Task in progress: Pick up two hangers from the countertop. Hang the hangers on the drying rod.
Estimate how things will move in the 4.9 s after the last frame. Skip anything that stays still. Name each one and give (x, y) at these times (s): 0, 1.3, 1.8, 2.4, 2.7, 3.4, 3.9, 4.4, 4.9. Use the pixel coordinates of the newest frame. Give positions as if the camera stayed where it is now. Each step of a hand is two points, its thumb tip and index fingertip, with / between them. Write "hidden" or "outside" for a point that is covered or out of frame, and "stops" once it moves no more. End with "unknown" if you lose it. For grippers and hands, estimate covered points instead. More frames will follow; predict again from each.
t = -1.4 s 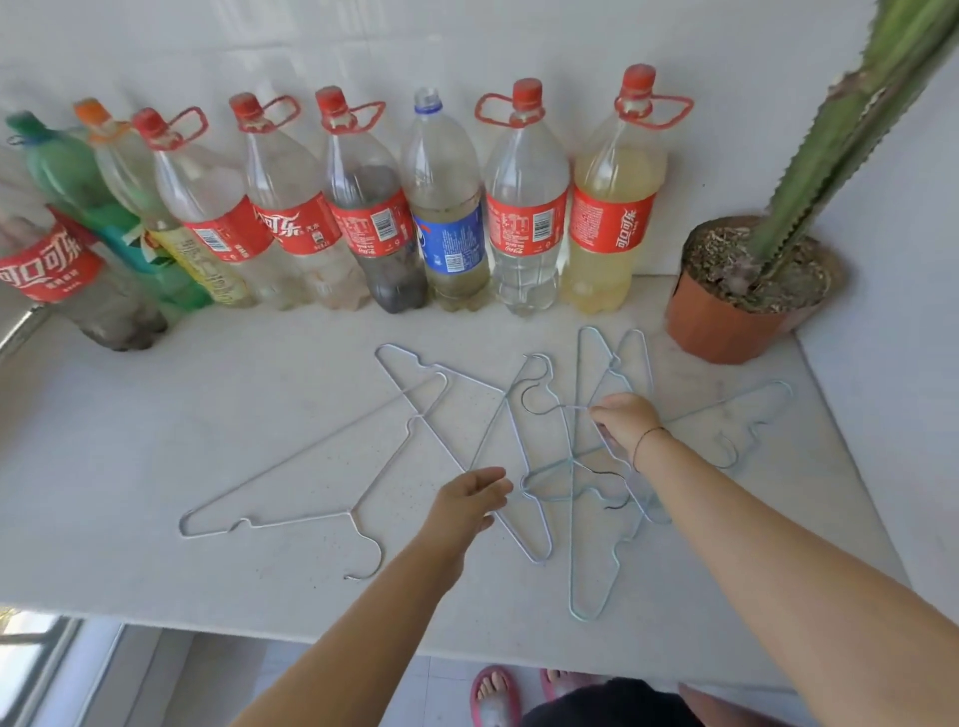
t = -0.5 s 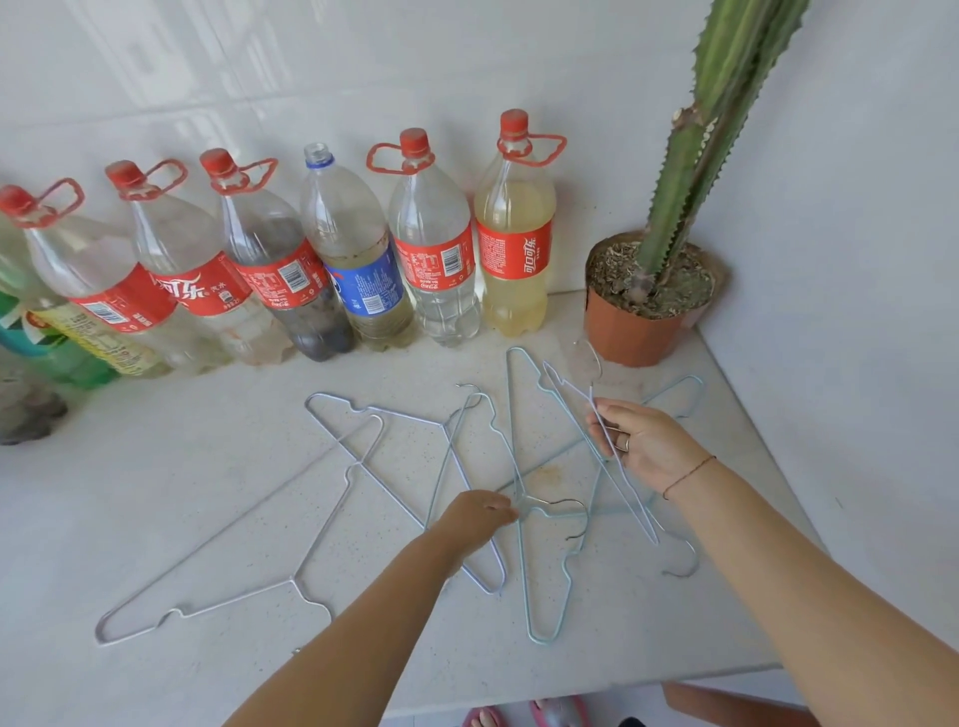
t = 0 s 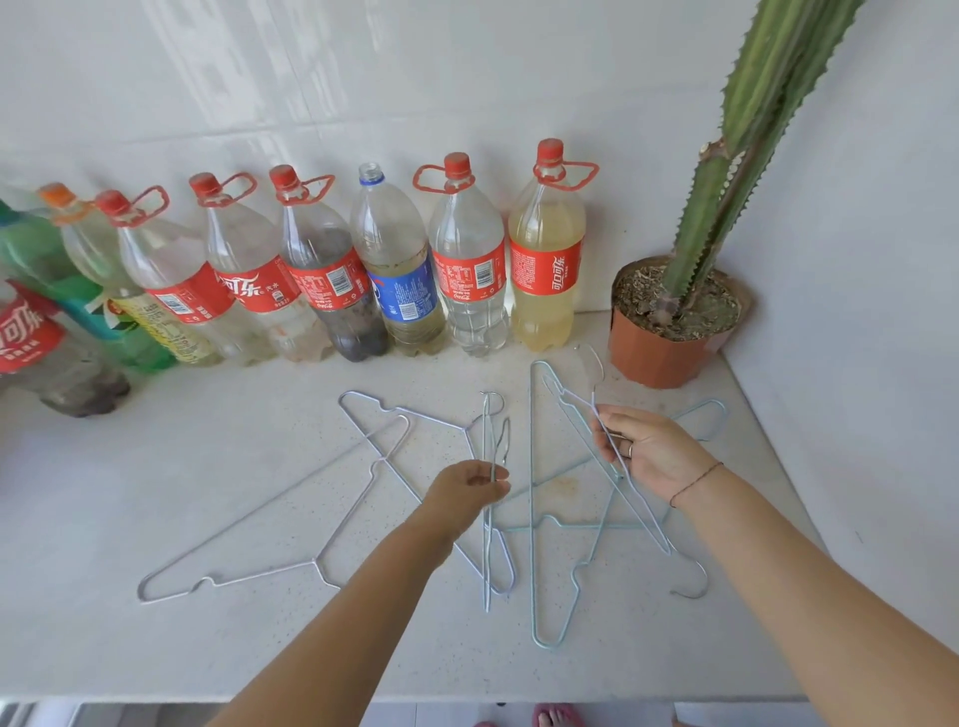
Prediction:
white wire hanger: (616, 460) (270, 537) hidden hidden hidden hidden hidden hidden hidden
pale blue-grey wire hanger: (491, 495) outside hidden hidden hidden hidden hidden hidden hidden
left hand: (506, 483)/(508, 475) outside unknown
right hand: (600, 417)/(590, 422) (170, 543)/(129, 547) unknown

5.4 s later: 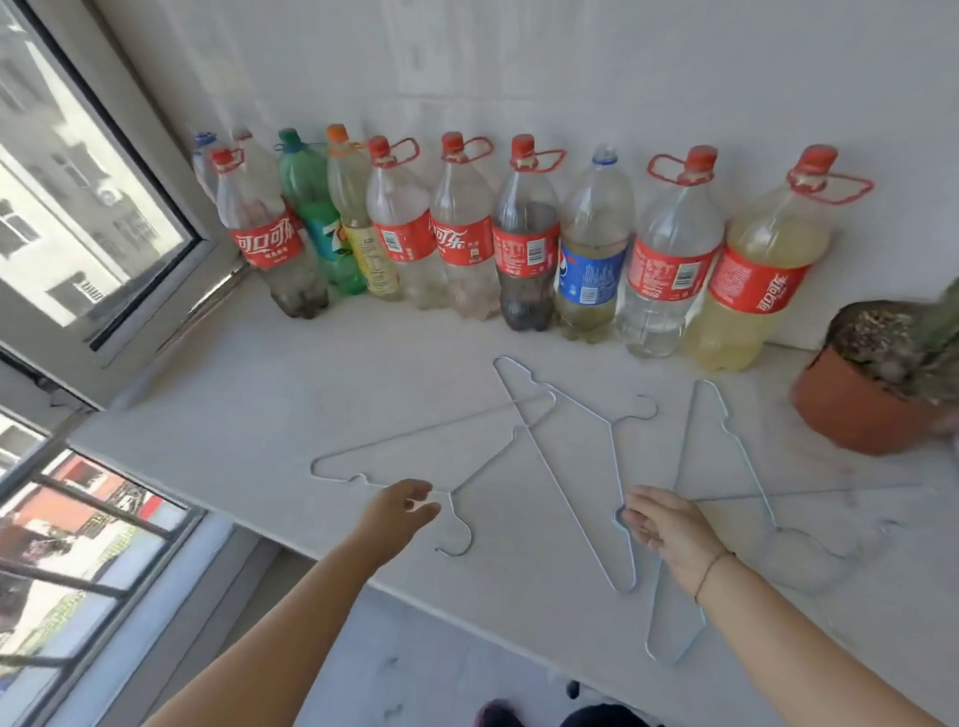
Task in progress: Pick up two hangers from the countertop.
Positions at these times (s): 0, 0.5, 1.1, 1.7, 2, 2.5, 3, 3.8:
pale pink wire hanger: (435, 453) (433, 451) (441, 441) (464, 429) (511, 451) (594, 494) (606, 527) (510, 478)
light blue wire hanger: (716, 517) (716, 517) (716, 517) (716, 517) (716, 517) (709, 519) (706, 516) (652, 484)
left hand: (437, 505)/(430, 488) (433, 492)/(432, 486) (428, 443)/(438, 442) (439, 369)/(430, 347) (505, 392)/(521, 394) (597, 439)/(610, 444) (613, 474)/(631, 475) (480, 406)/(493, 386)
right hand: (629, 505)/(629, 520) (608, 507)/(609, 496) (489, 453)/(481, 426) (467, 387)/(452, 383) (510, 406)/(489, 393) (796, 528)/(807, 534) (775, 523)/(777, 523) (633, 403)/(611, 391)

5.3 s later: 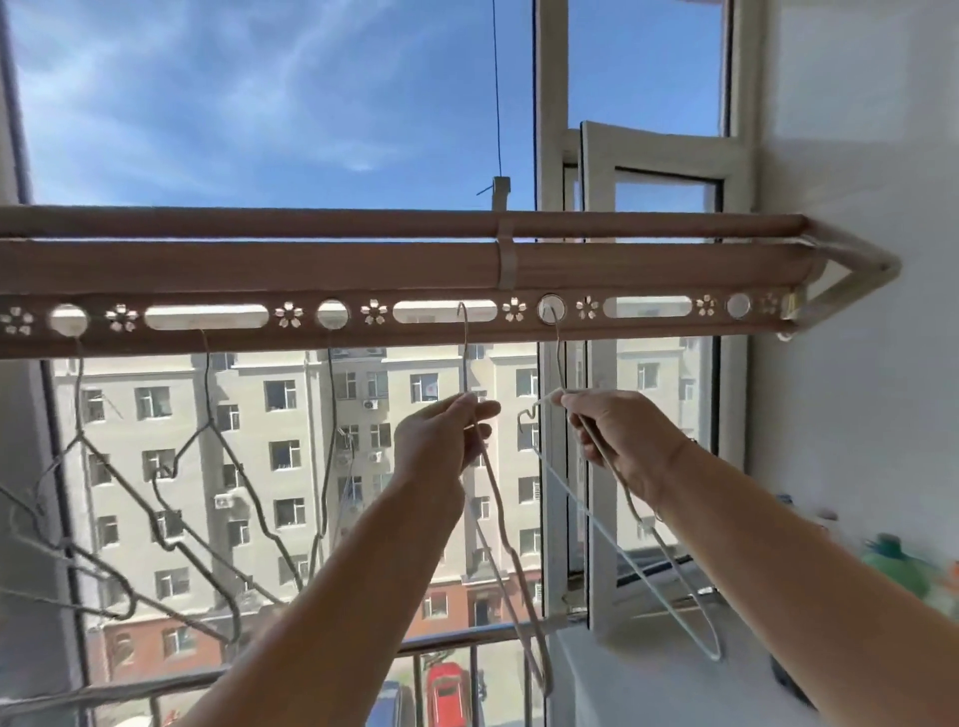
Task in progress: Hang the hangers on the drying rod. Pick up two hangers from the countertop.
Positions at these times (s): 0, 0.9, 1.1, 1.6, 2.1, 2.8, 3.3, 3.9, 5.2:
pale pink wire hanger: (505, 547) (466, 516) stops
light blue wire hanger: (614, 525) (567, 506) stops
left hand: (474, 398)/(486, 396) (437, 529)/(448, 533) (499, 622)/(508, 628) outside outside outside outside unknown
right hand: (564, 399)/(549, 404) (614, 504)/(600, 515) (660, 598)/(653, 597) outside unknown

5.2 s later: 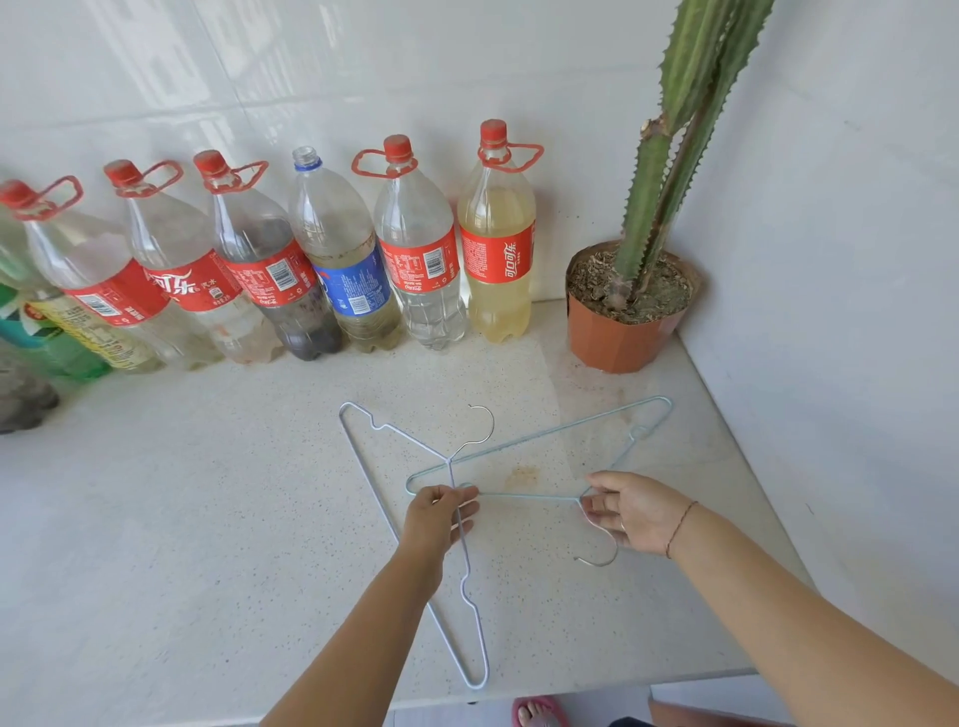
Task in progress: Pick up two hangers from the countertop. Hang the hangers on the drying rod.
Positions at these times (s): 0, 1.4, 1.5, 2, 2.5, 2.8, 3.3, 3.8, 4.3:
lavender wire hanger: (423, 517) (430, 474) (424, 477) (224, 548) hidden hidden hidden hidden hidden
pale teal wire hanger: (557, 459) (508, 415) (519, 437) (379, 459) outside hidden hidden hidden hidden
left hand: (463, 491)/(461, 496) (411, 435)/(419, 435) (397, 440)/(406, 434) (130, 485)/(139, 449) unknown
right hand: (582, 480)/(586, 491) (502, 404)/(509, 406) (497, 409)/(501, 412) (286, 407)/(255, 397) unknown

